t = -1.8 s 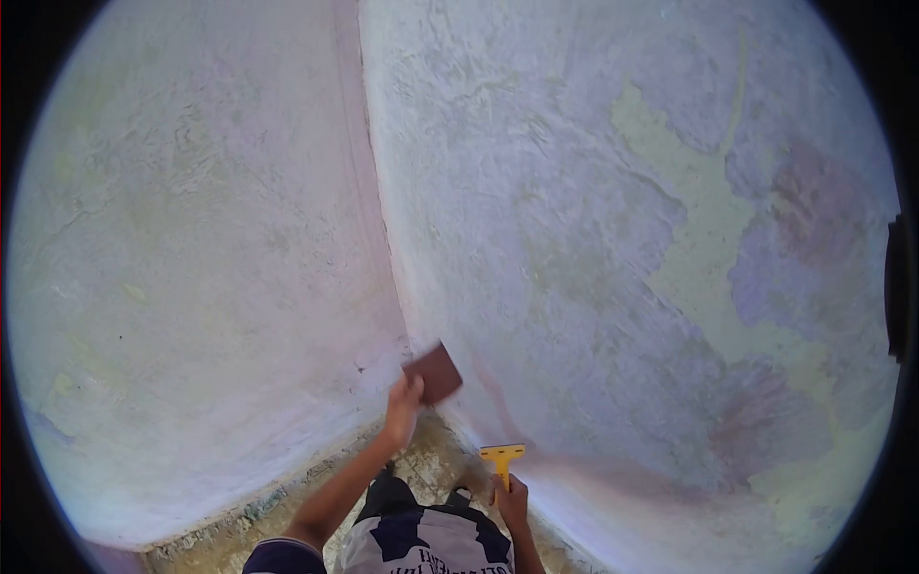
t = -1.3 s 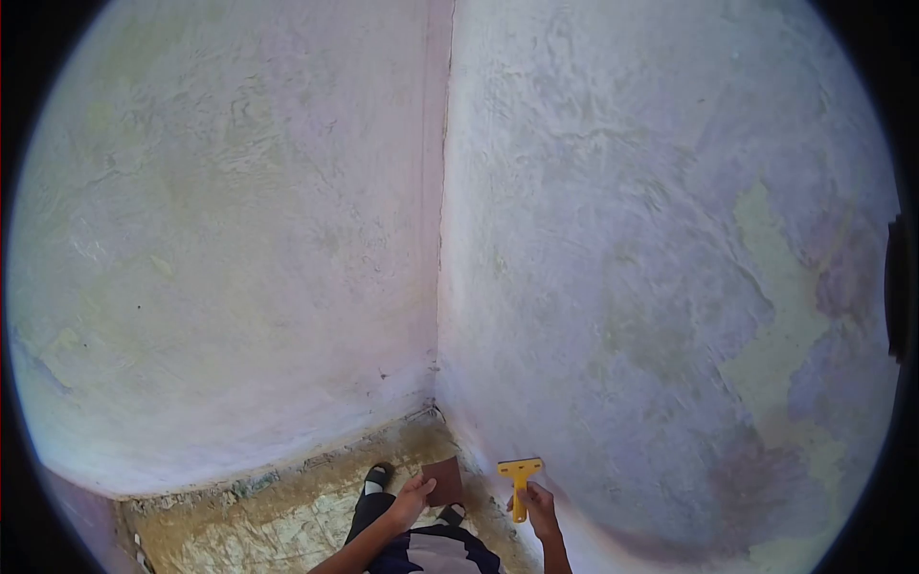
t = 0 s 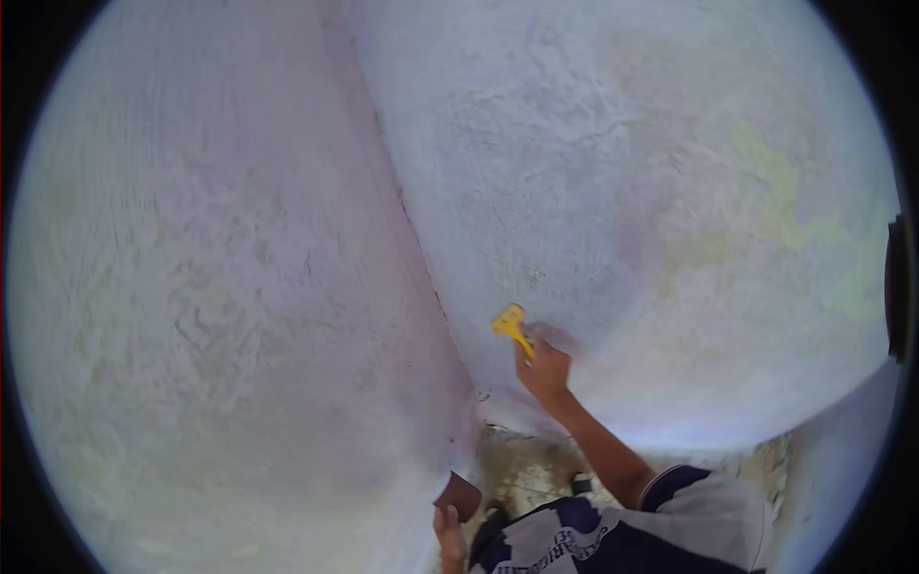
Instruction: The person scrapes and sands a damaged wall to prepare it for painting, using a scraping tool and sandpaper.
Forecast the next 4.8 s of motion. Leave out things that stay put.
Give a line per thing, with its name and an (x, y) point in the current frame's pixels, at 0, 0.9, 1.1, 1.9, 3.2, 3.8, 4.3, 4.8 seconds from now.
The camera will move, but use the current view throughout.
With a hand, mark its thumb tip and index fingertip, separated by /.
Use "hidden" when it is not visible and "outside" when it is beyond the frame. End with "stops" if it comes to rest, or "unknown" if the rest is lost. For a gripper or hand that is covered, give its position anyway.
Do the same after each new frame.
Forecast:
yellow paint scraper: (514, 329) (564, 340) (563, 361) (579, 364) (611, 379) (617, 374) (602, 371) (571, 366)
brown sandpaper sheet: (458, 497) (450, 503) (459, 498) (480, 512) (517, 482) (487, 527) (496, 524) (459, 534)
left hand: (445, 506)/(444, 494) (439, 511)/(434, 500) (450, 506)/(444, 495) (475, 520)/(468, 510) (516, 489)/(511, 477) (488, 530)/(480, 522) (497, 528)/(492, 521) (459, 538)/(457, 531)
right hand: (519, 342)/(525, 332) (560, 350)/(547, 358) (563, 364)/(546, 374) (579, 372)/(570, 380) (610, 393)/(618, 394) (619, 386)/(627, 385) (605, 382)/(611, 378) (572, 379)/(576, 369)

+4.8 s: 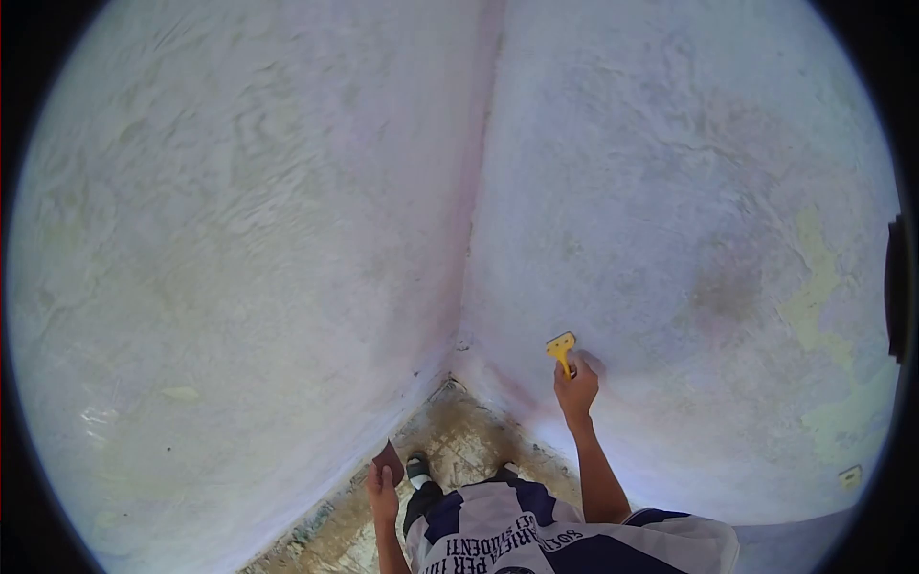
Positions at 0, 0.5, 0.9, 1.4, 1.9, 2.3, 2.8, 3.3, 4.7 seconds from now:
yellow paint scraper: (561, 352) (488, 302) (557, 384) (588, 475) (605, 460) (621, 427) (596, 384) (561, 349) (563, 256)
brown sandpaper sheet: (388, 464) (364, 456) (377, 451) (448, 387) (601, 414) (494, 449) (428, 474) (411, 473) (386, 431)
left hand: (386, 467)/(387, 460) (362, 457)/(365, 455) (369, 457)/(368, 453) (447, 395)/(439, 386) (588, 419)/(592, 404) (486, 454)/(484, 432) (431, 482)/(417, 468) (412, 481)/(402, 468) (378, 437)/(379, 424)
right hand: (557, 364)/(565, 357) (490, 313)/(497, 309) (555, 398)/(563, 395) (583, 484)/(587, 489) (604, 471)/(606, 474) (620, 438)/(625, 436) (596, 397)/(600, 393) (559, 364)/(566, 359) (545, 267)/(532, 270)

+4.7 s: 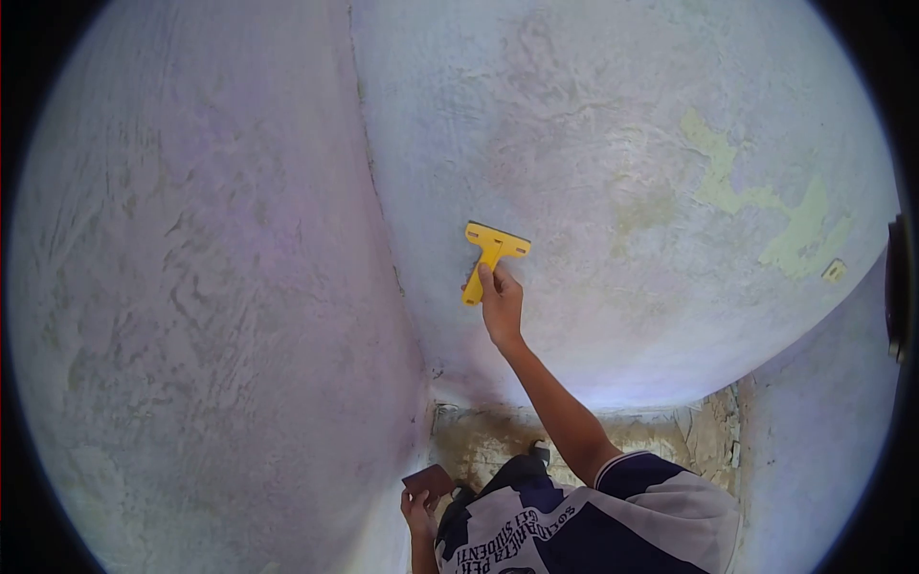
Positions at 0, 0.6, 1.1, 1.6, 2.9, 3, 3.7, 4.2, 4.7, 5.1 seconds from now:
yellow paint scraper: (491, 254) (534, 320) (577, 391) (623, 376) (576, 258) (580, 227) (596, 203) (602, 189) (594, 237) (578, 268)
brown sandpaper sheet: (428, 484) (446, 445) (425, 220) (485, 76) (453, 484) (455, 483) (436, 483) (446, 474) (458, 468) (454, 473)
left hand: (425, 493)/(417, 482) (450, 458)/(443, 435) (448, 238)/(439, 227) (520, 118)/(512, 76) (458, 494)/(451, 493) (459, 494)/(452, 488) (436, 494)/(434, 486) (447, 485)/(445, 479) (461, 478)/(458, 471) (443, 484)/(445, 469)
right hand: (482, 271)/(471, 280) (534, 331)/(531, 350) (577, 404)/(579, 409) (624, 391)/(622, 398) (575, 269)/(572, 265) (581, 246)/(572, 245) (602, 245)/(605, 237) (594, 231)/(575, 239) (589, 279)/(574, 281) (570, 300)/(557, 302)

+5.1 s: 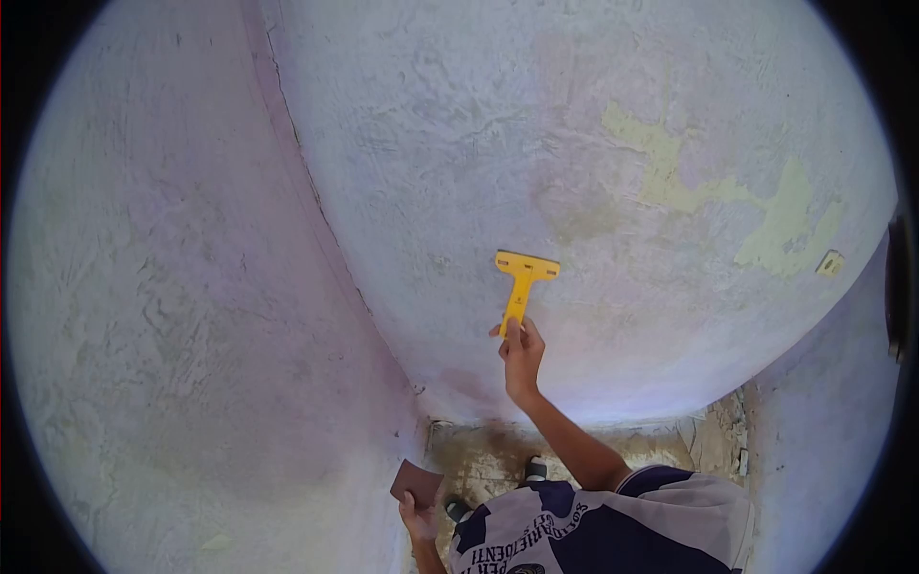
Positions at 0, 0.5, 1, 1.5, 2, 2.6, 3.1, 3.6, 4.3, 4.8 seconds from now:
yellow paint scraper: (521, 283) (527, 251) (518, 241) (520, 214) (543, 451) (662, 449) (694, 437) (687, 433) (641, 428) (578, 297)
brown sandpaper sheet: (416, 484) (415, 490) (404, 496) (398, 507) (437, 479) (667, 277) (591, 277) (609, 289) (530, 446) (450, 545)
left hand: (405, 493)/(409, 479) (404, 499)/(411, 488) (398, 504)/(405, 497) (391, 513)/(397, 507) (439, 489)/(432, 477) (656, 301)/(673, 271) (601, 293)/(593, 272) (608, 306)/(611, 278) (531, 454)/(537, 440) (451, 554)/(444, 549)
right hand: (512, 315)/(502, 318) (516, 259)/(493, 284) (514, 253)/(501, 282) (518, 227)/(508, 266) (554, 464)/(558, 480) (666, 461)/(658, 478) (693, 446)/(686, 458) (684, 448)/(686, 457) (649, 441)/(644, 438) (587, 311)/(580, 311)

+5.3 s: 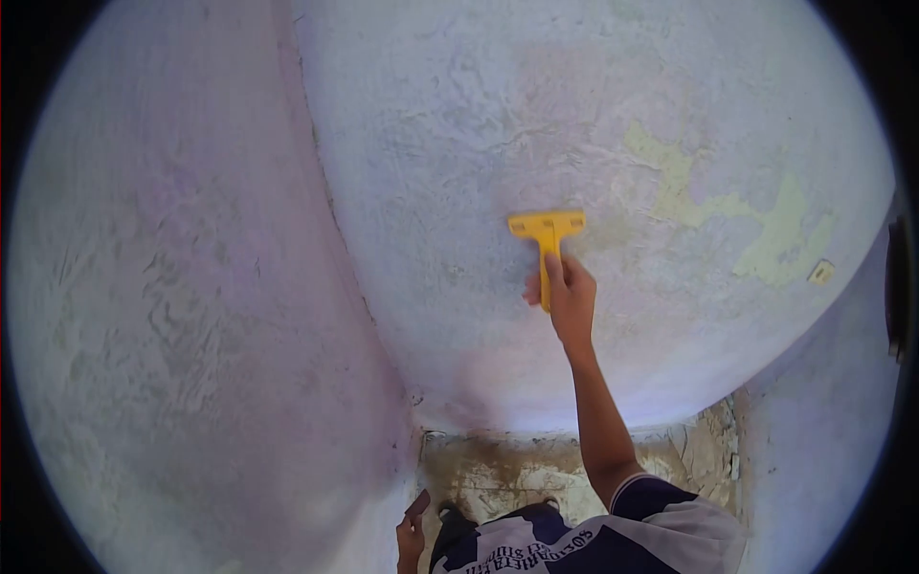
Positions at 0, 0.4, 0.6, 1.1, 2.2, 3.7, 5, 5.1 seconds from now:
yellow paint scraper: (549, 244) (529, 253) (547, 192) (611, 201) (598, 400) (602, 256) (557, 42) (556, 39)
brown sandpaper sheet: (418, 505) (412, 483) (411, 480) (417, 471) (479, 237) (514, 451) (440, 439) (441, 439)
left hand: (421, 517)/(417, 514) (414, 494)/(412, 491) (413, 488)/(410, 482) (414, 477)/(414, 468) (516, 258)/(501, 258) (519, 460)/(507, 463) (434, 457)/(428, 451) (438, 462)/(431, 449)
right hand: (554, 254)/(540, 265) (531, 257)/(519, 265) (549, 203)/(533, 213) (615, 216)/(599, 227) (606, 409)/(607, 406) (606, 281)/(606, 264) (555, 68)/(554, 53) (556, 73)/(555, 62)

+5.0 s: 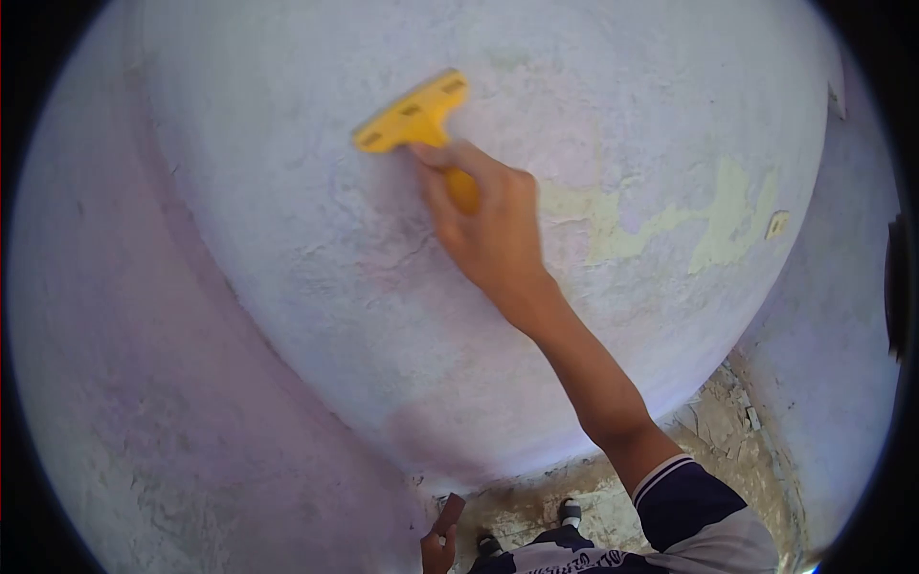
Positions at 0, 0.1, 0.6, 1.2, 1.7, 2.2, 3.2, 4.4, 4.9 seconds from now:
yellow paint scraper: (427, 135) (425, 129) (654, 154) (662, 237) (656, 252) (658, 230) (661, 224) (616, 423) (688, 435)
brown sandpaper sheet: (449, 514) (451, 512) (461, 506) (524, 474) (519, 470) (502, 477) (498, 473) (446, 476) (503, 353)
left hand: (449, 532)/(442, 528) (455, 533)/(444, 524) (464, 522)/(462, 514) (521, 488)/(514, 474) (525, 481)/(516, 469) (508, 488)/(503, 484) (482, 477)/(481, 457) (449, 478)/(438, 472) (513, 362)/(511, 342)
right hand: (431, 168)/(426, 150) (435, 171)/(430, 158) (650, 184)/(654, 166) (658, 270)/(664, 249) (648, 278)/(656, 256) (650, 256)/(659, 235) (652, 250)/(662, 230) (621, 450)/(621, 428) (686, 456)/(692, 439)

